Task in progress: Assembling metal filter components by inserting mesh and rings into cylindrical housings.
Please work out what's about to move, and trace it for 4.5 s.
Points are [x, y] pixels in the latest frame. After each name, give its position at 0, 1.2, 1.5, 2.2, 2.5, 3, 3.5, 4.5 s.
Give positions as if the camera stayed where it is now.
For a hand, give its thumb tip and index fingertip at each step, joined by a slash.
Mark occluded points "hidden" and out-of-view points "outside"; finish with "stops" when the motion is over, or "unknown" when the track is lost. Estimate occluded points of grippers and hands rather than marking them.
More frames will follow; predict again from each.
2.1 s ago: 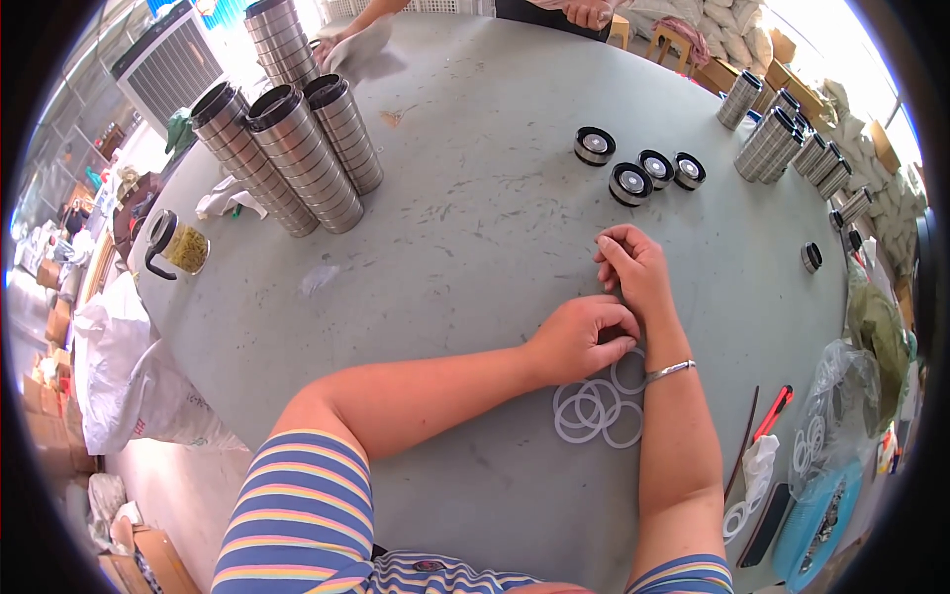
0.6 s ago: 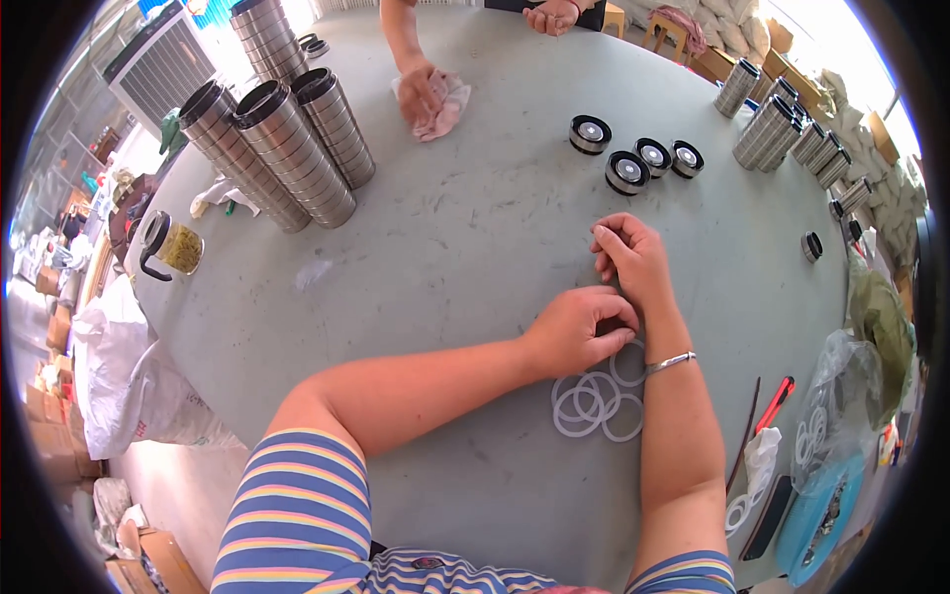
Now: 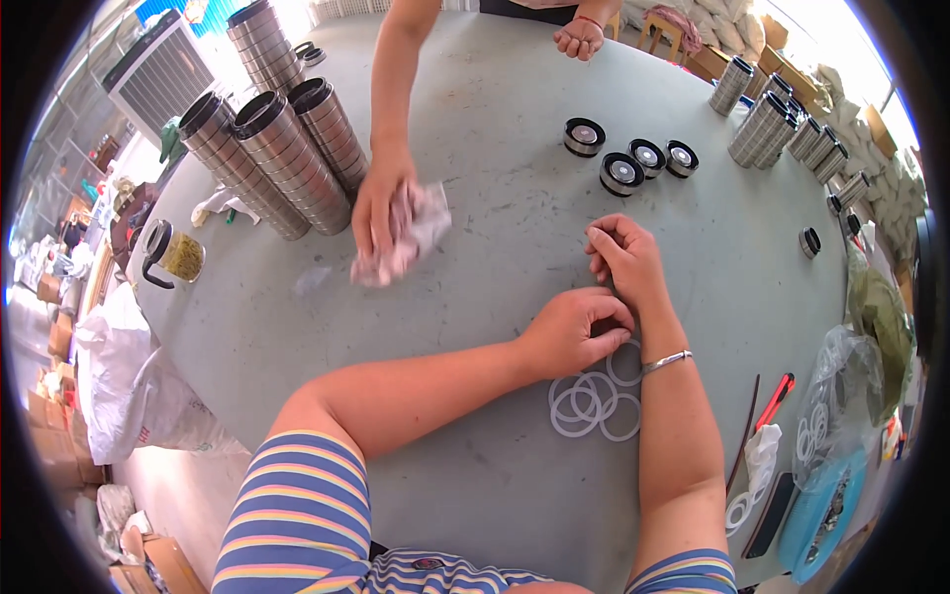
black and steel filter lid: [680, 159] [680, 159] [680, 159] [680, 159] [680, 159] [715, 177] [693, 222] [633, 217]
short stack of filter lids: [620, 174] [620, 174] [620, 174] [620, 174] [620, 174] [620, 174] [620, 174] [624, 246]
left hand: [624, 340]/[628, 332] [190, 427]/[181, 416] [436, 306]/[444, 272] [570, 248]/[573, 241] [574, 251]/[577, 244] [607, 293]/[613, 284] [610, 314]/[619, 305] [610, 307]/[623, 234]
right hand: [593, 231]/[589, 235] [592, 230]/[588, 235] [653, 209]/[645, 214] [671, 212]/[664, 218] [709, 173]/[720, 158] [718, 181]/[725, 179] [700, 209]/[703, 209] [649, 237]/[654, 207]

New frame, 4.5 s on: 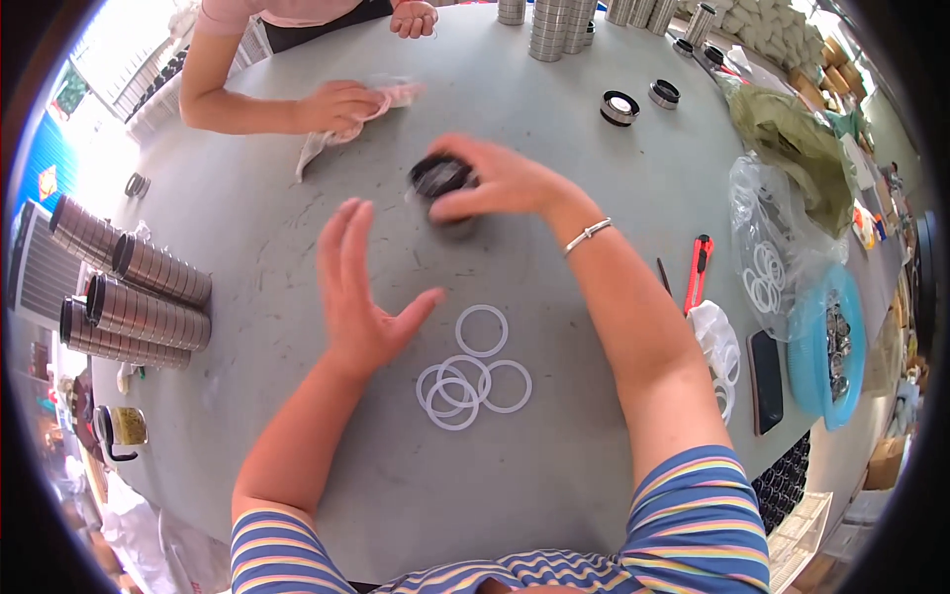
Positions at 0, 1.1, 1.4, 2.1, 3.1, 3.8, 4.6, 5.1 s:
black and steel filter lid: [619, 108] [334, 145] [270, 159] [526, 238] [513, 246] stops
black and steel filter lid: [441, 177] [389, 281] [389, 292] [381, 294] [371, 300] stops
short stack of filter lids: [450, 208] [434, 290] stops
left hand: [435, 286]/[396, 215] [463, 321]/[439, 229] [463, 324]/[443, 232] [470, 319]/[448, 226] stops
right hand: [452, 191]/[453, 156] [406, 177]/[351, 57] [419, 181]/[354, 87] [528, 266]/[542, 195] [515, 273]/[525, 206] stops

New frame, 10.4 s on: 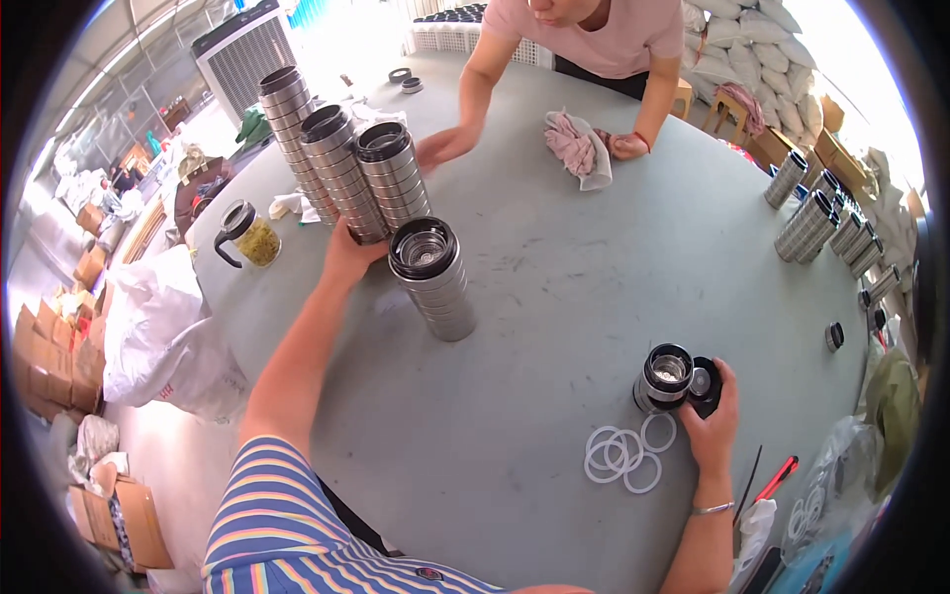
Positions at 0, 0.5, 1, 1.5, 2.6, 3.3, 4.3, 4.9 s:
tall stack of steel filter housings: [346, 175] [345, 263] [428, 278] [505, 293] stops
medium stack of steel filter housings: [393, 175] [393, 175] [393, 175] [393, 175] [537, 166] stops
tall stack of steel filter housings: [294, 131] [294, 131] [294, 131] [294, 131] [294, 131] [347, 145] [539, 103] [561, 110]
left hand: [388, 242]/[364, 215] [398, 342]/[392, 320] [463, 371]/[460, 334] [454, 332]/[443, 278] [466, 237]/[456, 210] [385, 213]/[376, 202] [469, 205]/[472, 195] [446, 170]/[429, 157]

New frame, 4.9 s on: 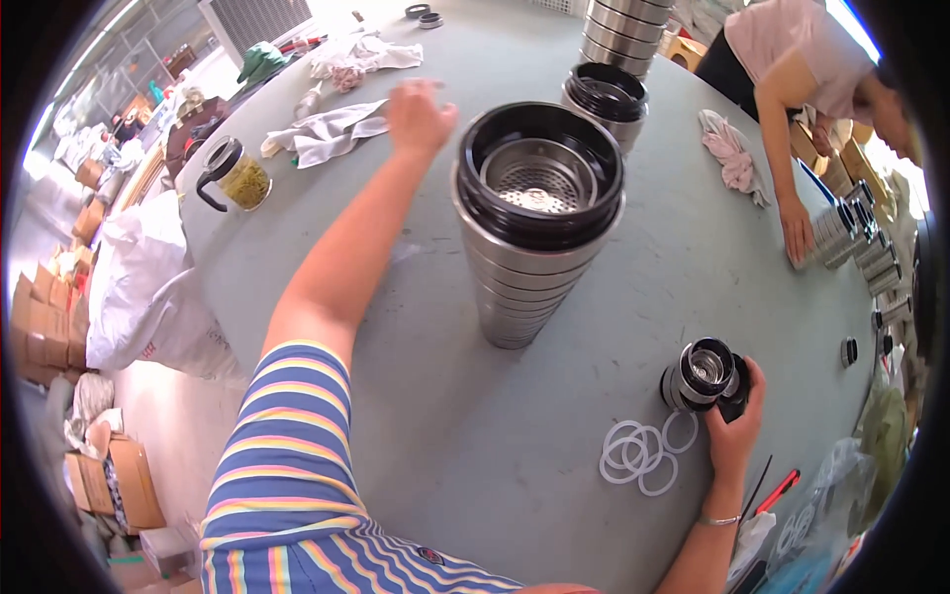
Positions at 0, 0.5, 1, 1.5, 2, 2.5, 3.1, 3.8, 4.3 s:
tall stack of steel filter housings: [530, 226] [530, 226] [530, 226] [530, 226] [530, 226] [530, 226] [530, 226] [530, 226] [445, 200]
white wiping cloth: [334, 132] [423, 191] [261, 337] [314, 381] [321, 387] [325, 335] [268, 428] [754, 510] [733, 506]
glass tea mug with black handle: [237, 177] [237, 177] [237, 177] [252, 168] [229, 141] stops
black and steel filter lid: [735, 385] [736, 391] [741, 364] [730, 387] stops
left hand: [464, 112]/[446, 97] [447, 227]/[439, 215] [259, 356]/[251, 337] [289, 184]/[248, 188] [255, 151]/[223, 159] [323, 179]/[326, 160] [262, 160]/[276, 163] [515, 366]/[482, 275] [477, 295]/[459, 255]
right hand: [714, 404]/[748, 361] [713, 398]/[746, 360] [723, 377]/[750, 340] [417, 465]/[423, 419] [314, 405]/[311, 367] [335, 326]/[316, 303] [234, 440]/[232, 443] [670, 497]/[693, 485] [572, 274]/[613, 231]

